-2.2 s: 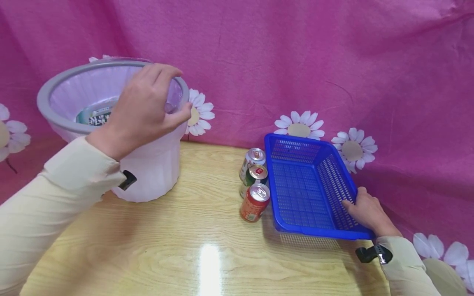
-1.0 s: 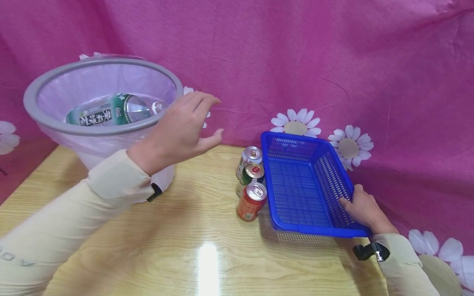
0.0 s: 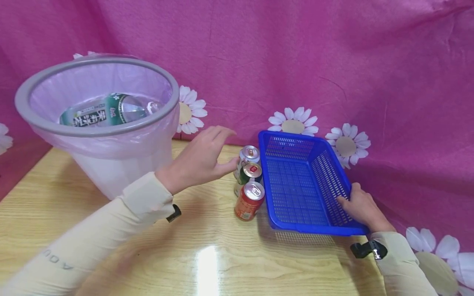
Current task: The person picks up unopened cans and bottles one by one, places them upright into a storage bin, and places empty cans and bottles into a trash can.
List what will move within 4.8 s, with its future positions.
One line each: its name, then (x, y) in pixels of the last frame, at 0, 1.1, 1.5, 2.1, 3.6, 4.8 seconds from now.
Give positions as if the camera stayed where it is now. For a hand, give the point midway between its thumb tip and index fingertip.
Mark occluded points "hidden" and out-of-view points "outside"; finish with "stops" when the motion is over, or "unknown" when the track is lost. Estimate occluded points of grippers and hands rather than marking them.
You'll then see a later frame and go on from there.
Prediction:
left hand: (240, 146) (247, 174) (251, 182) (255, 190) (260, 196) (264, 197)

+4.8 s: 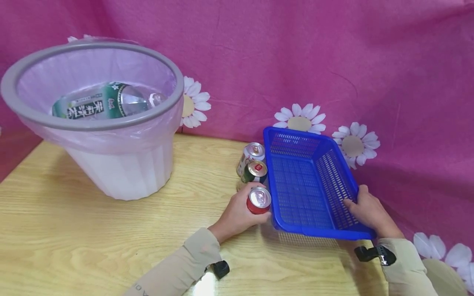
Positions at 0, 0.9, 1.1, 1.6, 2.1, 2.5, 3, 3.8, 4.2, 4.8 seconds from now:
red soda can: (257, 202) (257, 203) (257, 202) (257, 202) (257, 202) (257, 201) (258, 199) (270, 188) (276, 183) (295, 180)
left hand: (269, 198) (268, 198) (269, 198) (268, 198) (269, 197) (268, 198) (270, 195) (283, 185) (289, 179) (308, 179)

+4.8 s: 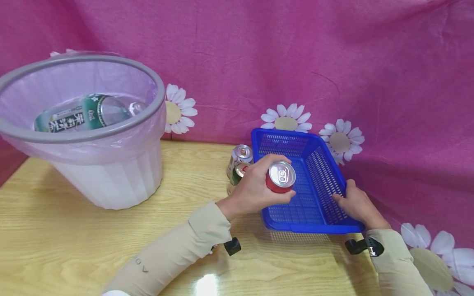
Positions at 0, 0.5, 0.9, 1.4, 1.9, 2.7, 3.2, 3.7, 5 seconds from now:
red soda can: (278, 179) (291, 180) (301, 184) (309, 185) (315, 181) (316, 184) (319, 190) (322, 193) (318, 202)
left hand: (292, 177) (304, 179) (313, 182) (321, 182) (327, 178) (329, 174) (331, 182) (333, 188) (328, 199)

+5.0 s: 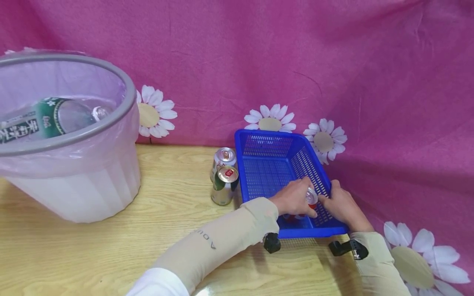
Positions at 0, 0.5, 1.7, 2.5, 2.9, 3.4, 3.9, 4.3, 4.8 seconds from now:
left hand: (313, 200) (313, 200) (319, 190) (314, 180) (305, 173) (290, 167) (275, 160) (263, 158) (251, 160)

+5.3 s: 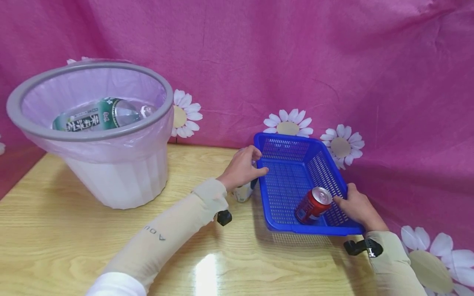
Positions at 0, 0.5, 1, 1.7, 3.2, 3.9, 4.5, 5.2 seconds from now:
green and gold can: (244, 192) (244, 192) (244, 192) (244, 192) (240, 183) (237, 180) stops
left hand: (265, 162) (265, 164) (263, 167) (260, 169) (257, 177) (256, 180) stops

